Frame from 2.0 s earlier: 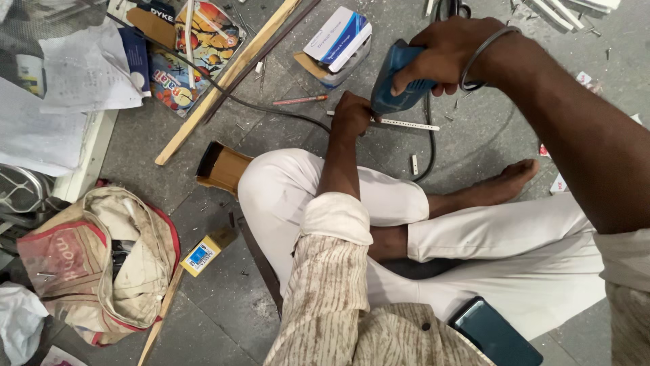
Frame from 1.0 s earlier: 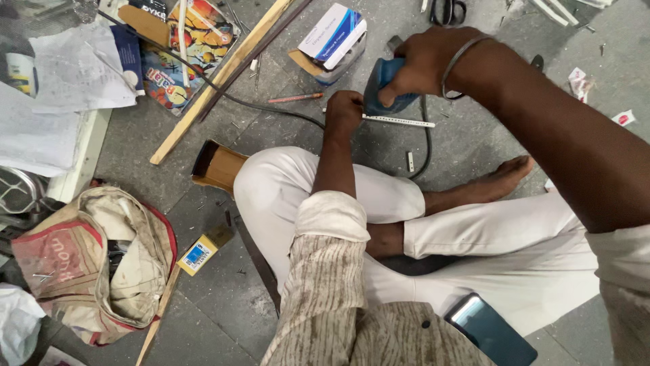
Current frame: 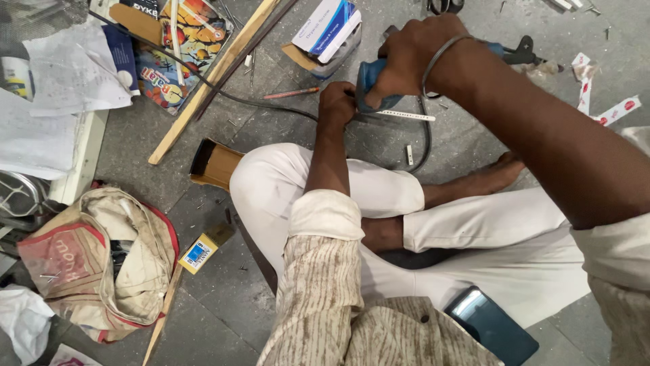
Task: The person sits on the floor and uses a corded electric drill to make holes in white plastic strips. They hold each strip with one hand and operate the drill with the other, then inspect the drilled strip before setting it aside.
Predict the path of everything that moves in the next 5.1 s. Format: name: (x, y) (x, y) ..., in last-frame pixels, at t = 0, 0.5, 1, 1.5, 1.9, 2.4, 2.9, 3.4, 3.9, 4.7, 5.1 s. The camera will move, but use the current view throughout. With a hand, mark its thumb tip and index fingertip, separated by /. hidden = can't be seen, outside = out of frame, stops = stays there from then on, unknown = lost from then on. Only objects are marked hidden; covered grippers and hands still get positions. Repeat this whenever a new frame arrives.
white perforated plastic strip: (383, 112) (388, 109) (381, 110) (376, 107) (378, 109) (378, 108) (379, 109) (394, 106) (393, 110) (391, 106) (399, 102)
left hand: (358, 102)/(358, 96) (360, 97)/(363, 94) (363, 110)/(362, 101) (343, 105)/(354, 100) (345, 107)/(359, 99) (357, 108)/(362, 105) (367, 113)/(359, 107) (357, 104)/(357, 94) (344, 103)/(351, 100) (346, 107)/(349, 101) (350, 104)/(353, 96)
right hand: (374, 109)/(399, 58) (377, 104)/(402, 60) (388, 99)/(411, 68) (384, 102)/(407, 73) (378, 101)/(394, 63) (374, 97)/(391, 61) (376, 98)/(392, 52) (375, 113)/(383, 56) (374, 117)/(384, 69) (372, 110)/(398, 73) (374, 104)/(402, 60)

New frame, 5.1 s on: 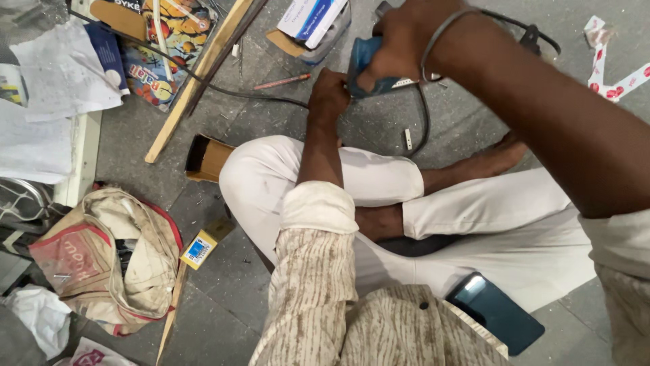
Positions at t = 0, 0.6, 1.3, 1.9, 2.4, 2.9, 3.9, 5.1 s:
blue corded electric drill: (365, 64) (367, 55) (367, 59) (369, 56) (364, 58) (358, 67) (354, 69) (378, 62)
white perforated plastic strip: (400, 83) (384, 91) (380, 94) (379, 94) (379, 94) (383, 97) (382, 99) (379, 93)
left hand: (348, 88)/(351, 80) (353, 97)/(355, 96) (351, 94)/(354, 92) (344, 97)/(359, 94) (340, 90)/(345, 83) (338, 93)/(343, 88) (335, 88)/(340, 85) (339, 90)/(350, 82)
right hand: (365, 91)/(395, 40) (362, 79)/(385, 47) (367, 79)/(383, 39) (365, 77)/(385, 23) (359, 77)/(390, 46) (363, 94)/(374, 43) (358, 100)/(383, 60) (379, 89)/(389, 35)

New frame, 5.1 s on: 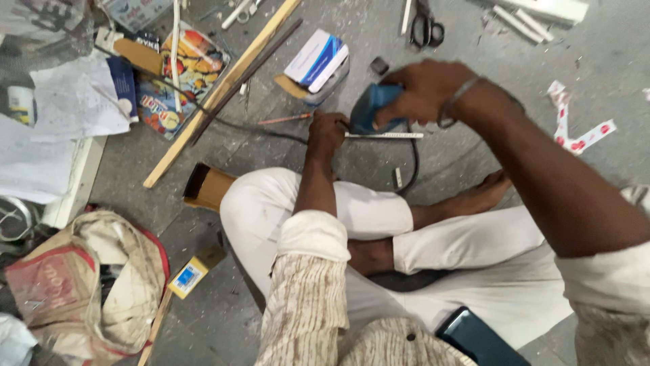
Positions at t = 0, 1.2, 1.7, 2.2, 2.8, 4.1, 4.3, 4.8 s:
blue corded electric drill: (376, 107) (539, 117) (504, 122) (523, 130) stops
white perforated plastic strip: (374, 135) (398, 126) (406, 123) (439, 100) (438, 93) (438, 108) (436, 100) (455, 85)
left hand: (338, 131)/(349, 124) (368, 128)/(368, 122) (379, 121)/(379, 121) (414, 112)/(408, 106) (419, 108)/(418, 102) (425, 106)/(429, 100) (425, 99)/(427, 93) (442, 102)/(448, 105)
right hand: (377, 129)/(386, 86) (495, 154)/(499, 104) (500, 130)/(498, 104) (436, 110)/(455, 102) (430, 112)/(424, 104) (466, 92)/(468, 75) (463, 105)/(464, 77) (459, 107)/(461, 94)

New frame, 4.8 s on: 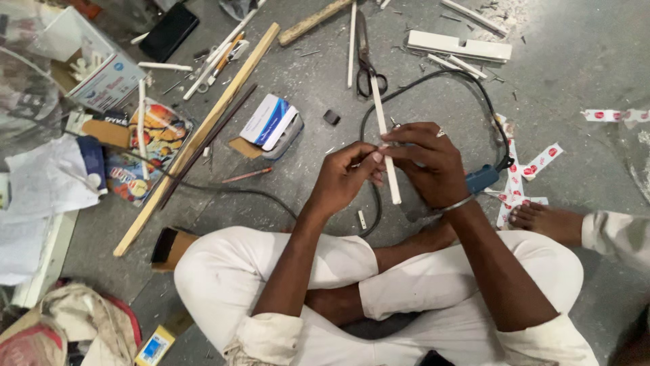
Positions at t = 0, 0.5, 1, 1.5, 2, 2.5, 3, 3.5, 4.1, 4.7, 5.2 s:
white perforated plastic strip: (385, 141) (382, 163) (365, 176) (373, 198) (366, 153) (388, 176) (384, 170) (389, 183) (390, 184) (375, 159) (377, 157)
left hand: (377, 156)/(385, 157) (370, 175)/(373, 173) (352, 174)/(357, 171) (363, 180)/(366, 175) (360, 177)/(365, 171) (381, 183)/(382, 179) (373, 169)/(375, 167) (373, 173)/(375, 174) (372, 167)/(372, 166) (369, 163)/(376, 168) (372, 164)/(372, 164)
right hand: (391, 160)/(387, 150) (391, 173)/(391, 160) (390, 177)/(387, 155) (377, 188)/(365, 173) (391, 175)/(387, 149) (393, 178)/(382, 164) (387, 177)/(389, 162) (386, 177)/(382, 169) (385, 174)/(382, 174) (388, 170)/(382, 165) (387, 171)/(381, 167)

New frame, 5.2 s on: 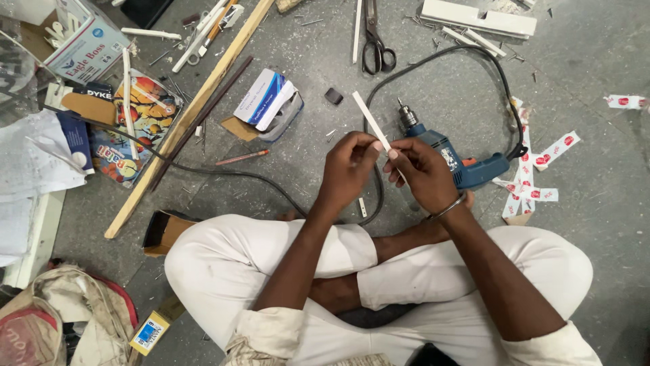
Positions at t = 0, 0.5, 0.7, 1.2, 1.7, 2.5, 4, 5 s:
white perforated plastic strip: (382, 138) (379, 136) (377, 136) (381, 131) (396, 161) (378, 144) (403, 122) (389, 177)
left hand: (376, 146)/(376, 146) (374, 146)/(372, 144) (373, 142)/(379, 147) (378, 139)/(382, 143) (376, 138)/(377, 134) (362, 132)/(366, 139) (394, 154)/(386, 167) (385, 148)/(387, 157)
right hand: (392, 154)/(386, 149) (390, 155)/(387, 150) (390, 153)/(386, 146) (391, 150)/(390, 144) (391, 150)/(385, 148) (387, 168)/(387, 148) (453, 115)/(403, 117) (420, 141)/(405, 112)

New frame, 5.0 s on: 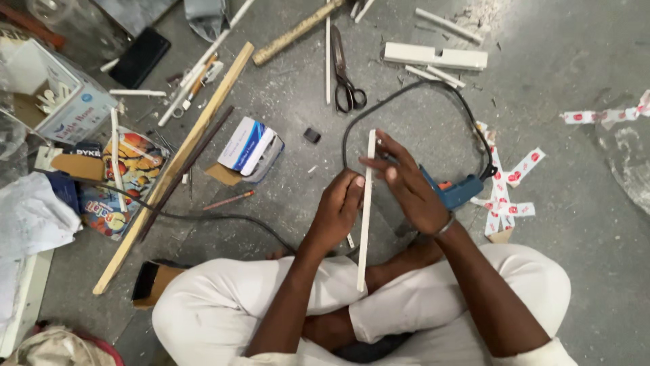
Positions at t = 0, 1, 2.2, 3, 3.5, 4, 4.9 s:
white perforated plastic strip: (367, 208) (323, 155) (351, 156) (347, 158) (346, 164) (329, 170) (340, 164)
left hand: (360, 182)/(364, 189) (339, 166)/(336, 165) (352, 174)/(361, 166) (347, 174)/(356, 165) (348, 175)/(355, 168) (331, 177)/(336, 172) (350, 171)/(344, 165)
right hand: (389, 173)/(374, 147) (361, 193)/(362, 181) (362, 186)/(367, 188) (360, 193)/(365, 185) (365, 192)/(365, 184) (371, 266)/(363, 236) (370, 264)/(360, 242)

